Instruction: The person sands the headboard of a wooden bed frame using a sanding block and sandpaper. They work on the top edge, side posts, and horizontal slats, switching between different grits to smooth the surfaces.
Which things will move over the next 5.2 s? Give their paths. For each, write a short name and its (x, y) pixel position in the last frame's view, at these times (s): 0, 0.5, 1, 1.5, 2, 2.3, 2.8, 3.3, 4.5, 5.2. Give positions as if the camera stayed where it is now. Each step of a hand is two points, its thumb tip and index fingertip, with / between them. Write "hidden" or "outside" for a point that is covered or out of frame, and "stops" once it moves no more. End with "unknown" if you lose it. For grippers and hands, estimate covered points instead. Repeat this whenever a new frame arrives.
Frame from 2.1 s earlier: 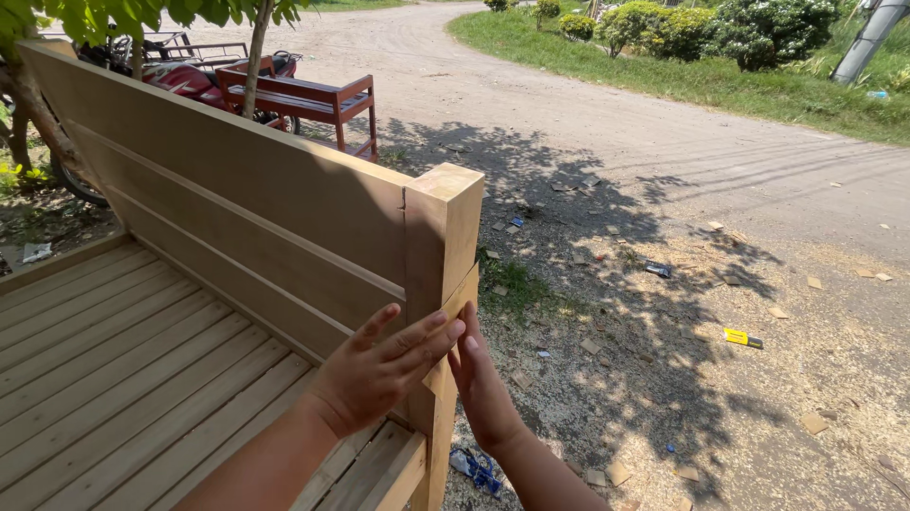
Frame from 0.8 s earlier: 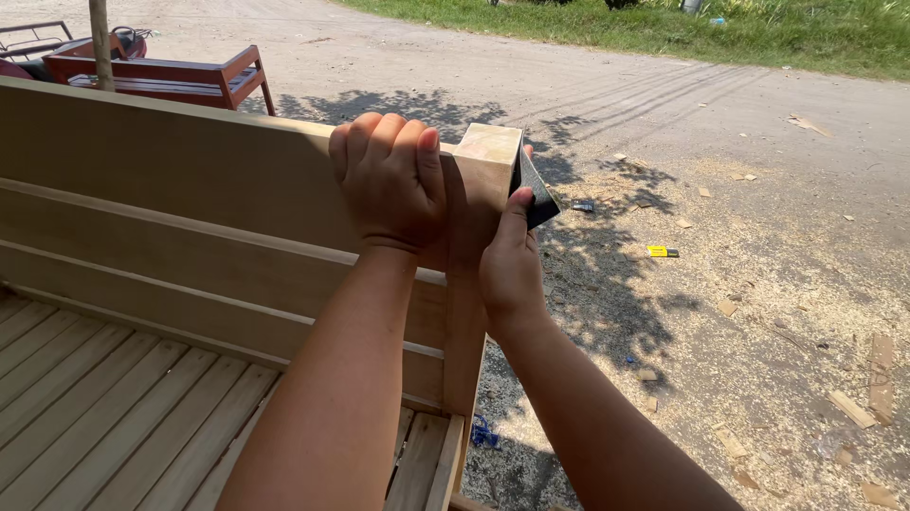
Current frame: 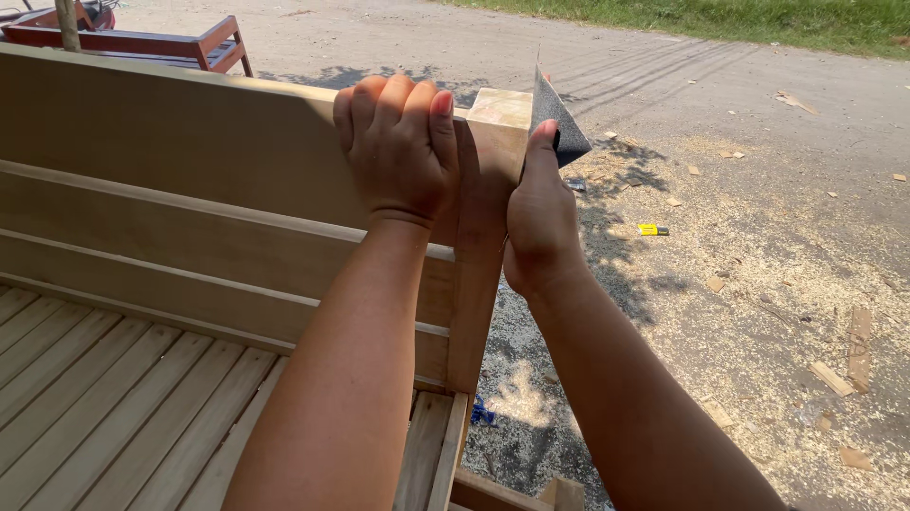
folded black sandpaper with tan backing: (556, 126) (549, 100) (541, 129) (535, 138) (521, 180) (524, 171) (523, 173) (521, 171) (507, 251) (487, 341)
left hand: (452, 80)/(438, 76) (449, 89)/(437, 88) (466, 253)/(412, 208) (425, 290)/(387, 247) (421, 287)/(385, 243) (419, 285)/(384, 239) (418, 282)/(386, 236) (417, 284)/(385, 240) (419, 286)/(381, 243) (414, 287)/(378, 245)
right hand: (551, 123)/(493, 124) (555, 105)/(491, 112) (539, 136)/(483, 132) (532, 147)/(486, 148) (521, 192)/(466, 191) (525, 170)/(477, 177) (517, 175)/(467, 180) (523, 190)/(475, 178) (504, 249)/(464, 245) (484, 334)/(456, 343)

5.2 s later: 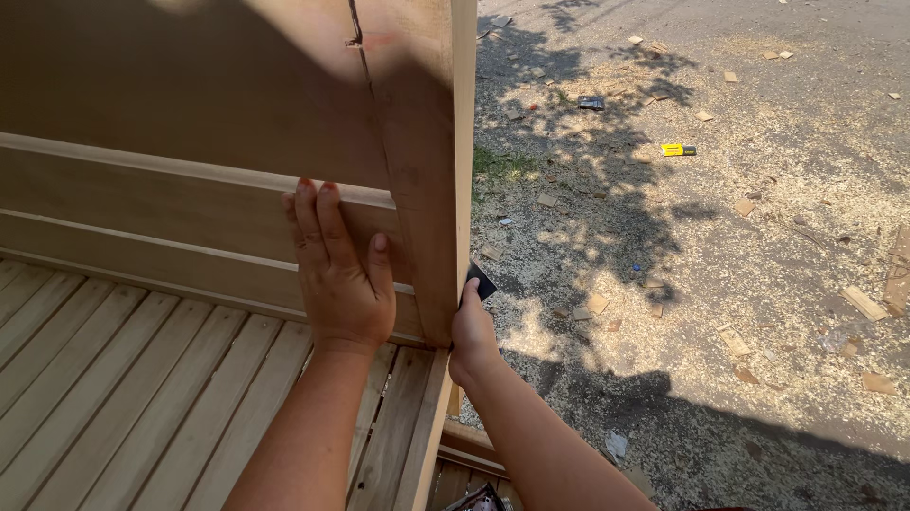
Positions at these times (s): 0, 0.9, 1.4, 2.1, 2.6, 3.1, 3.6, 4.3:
folded black sandpaper with tan backing: (478, 284) (478, 277) (480, 296) (480, 274) (480, 293) (478, 295) (472, 316) (477, 331)
left hand: (377, 233)/(325, 185) (420, 328)/(366, 280) (409, 327)/(367, 277) (413, 323)/(370, 278) (408, 325)/(369, 275) (430, 306)/(370, 277) (423, 308)/(368, 280) (406, 320)/(365, 281)
right hand: (473, 278)/(445, 287) (474, 276)/(444, 283) (474, 293)/(447, 297) (475, 291)/(442, 292) (475, 294)/(438, 300) (473, 299)/(436, 300) (466, 316)/(464, 283) (473, 322)/(441, 329)

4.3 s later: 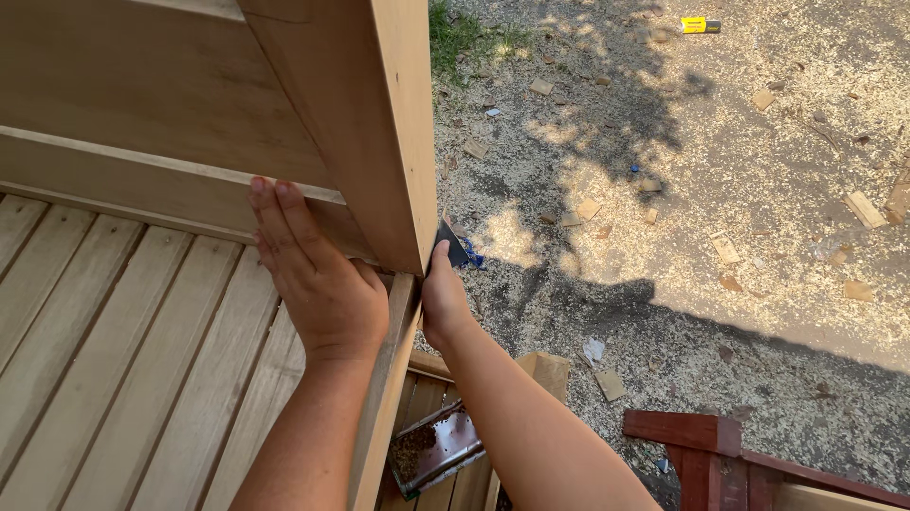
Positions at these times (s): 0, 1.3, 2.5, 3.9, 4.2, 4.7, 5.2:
folded black sandpaper with tan backing: (449, 246) (447, 208) (392, 149) (344, 202) outside (292, 175) (260, 217)
left hand: (351, 237)/(280, 184) (337, 254)/(279, 189) (382, 150)/(380, 151) (401, 188)/(325, 158) (369, 38)/outside (381, 198)/(312, 176) (319, 237)/(308, 214)
right hand: (444, 235)/(407, 241) (444, 207)/(405, 205) (357, 283)/(336, 226) outside outside outside (298, 78)/(226, 38)

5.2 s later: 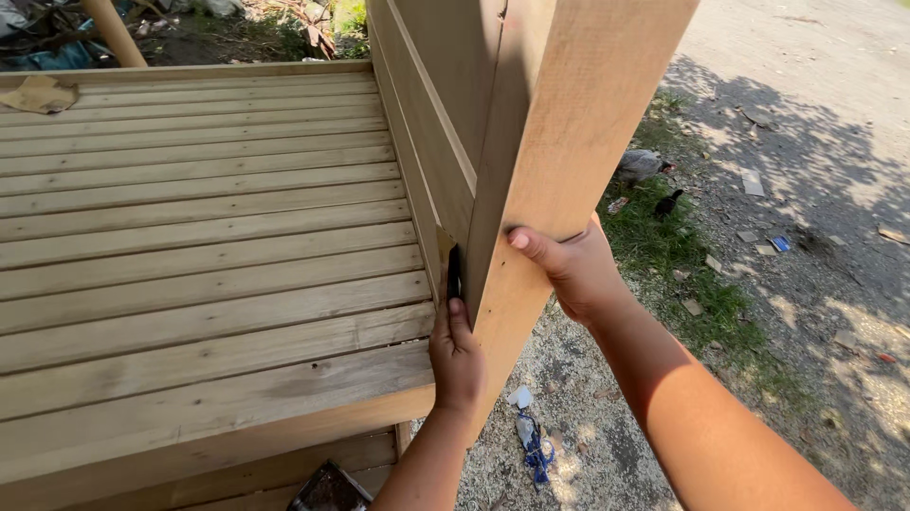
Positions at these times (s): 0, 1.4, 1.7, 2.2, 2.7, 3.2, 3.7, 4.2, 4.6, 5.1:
folded black sandpaper with tan backing: (449, 270) (441, 316) (417, 236) (408, 291) (417, 360) (477, 363) (438, 369) (446, 370) (472, 381) (495, 377)
left hand: (456, 307)/(471, 295) (458, 326)/(458, 305) (449, 285)/(463, 267) (444, 320)/(441, 300) (453, 349)/(428, 336) (477, 346)/(441, 343) (464, 356)/(449, 339) (469, 357)/(446, 346) (483, 364)/(449, 358) (492, 367)/(456, 364)
right hand: (512, 235)/(517, 197) (542, 199)/(496, 158) (539, 209)/(490, 176) (503, 233)/(481, 195) (485, 283)/(440, 261) (471, 334)/(442, 310) (479, 344)/(447, 316) (483, 337)/(452, 308) (485, 337)/(451, 305) (484, 354)/(450, 332)

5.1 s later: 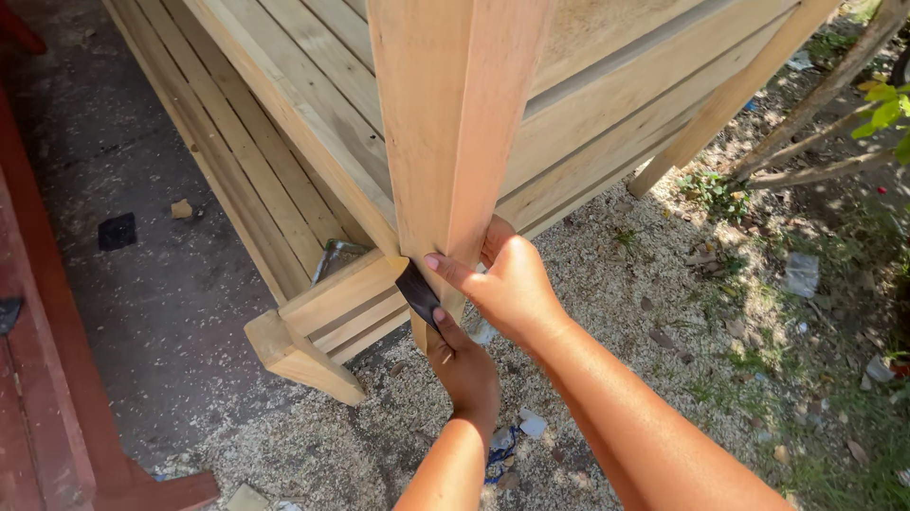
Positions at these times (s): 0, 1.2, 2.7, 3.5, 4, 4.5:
folded black sandpaper with tan backing: (417, 290) (404, 281) (403, 306) (400, 326) (390, 281) (397, 323)
left hand: (414, 272)/(416, 247) (399, 273)/(397, 258) (411, 303)/(420, 288) (403, 320)/(410, 311) (405, 294)/(416, 277) (397, 318)/(410, 313)
right hand: (433, 263)/(450, 227) (466, 273)/(463, 259) (501, 290)/(468, 282) (491, 311)/(457, 310) (484, 299)/(454, 305) (479, 317)/(456, 320)

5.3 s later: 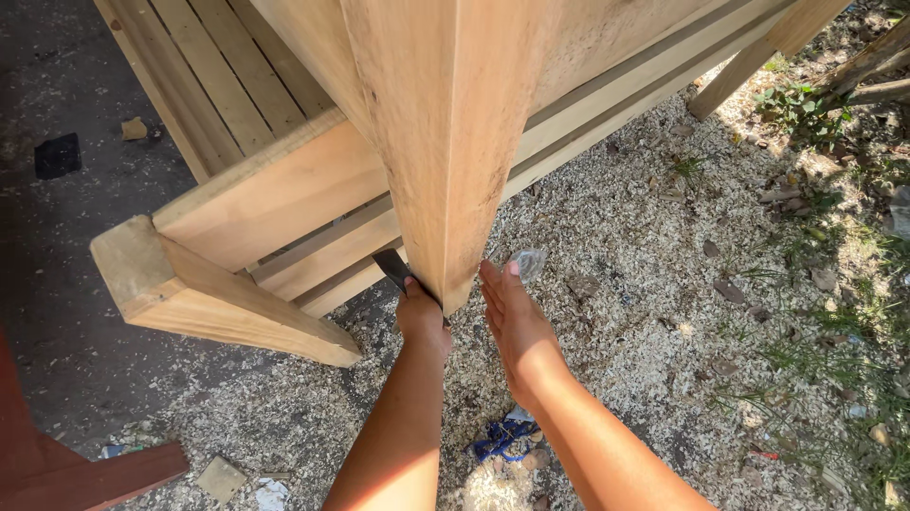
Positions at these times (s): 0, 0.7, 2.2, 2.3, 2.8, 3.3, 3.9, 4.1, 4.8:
folded black sandpaper with tan backing: (397, 271) (348, 116) (336, 55) (357, 114) (364, 140) (356, 90) (395, 255) (397, 262) (395, 211)
left hand: (402, 265)/(416, 265) (361, 107)/(403, 98) (360, 120)/(365, 119) (374, 142)/(377, 138) (379, 155)/(375, 160) (376, 145)/(367, 96) (412, 253)/(408, 257) (418, 255)/(420, 242) (397, 189)/(436, 179)
right hand: (515, 268)/(484, 268) (534, 164)/(497, 184) (481, 219)/(498, 154) (485, 231)/(502, 161) (516, 228)/(505, 163) (526, 225)/(510, 170) (472, 284)/(475, 239) (437, 266)/(464, 219) (423, 217)/(483, 165)

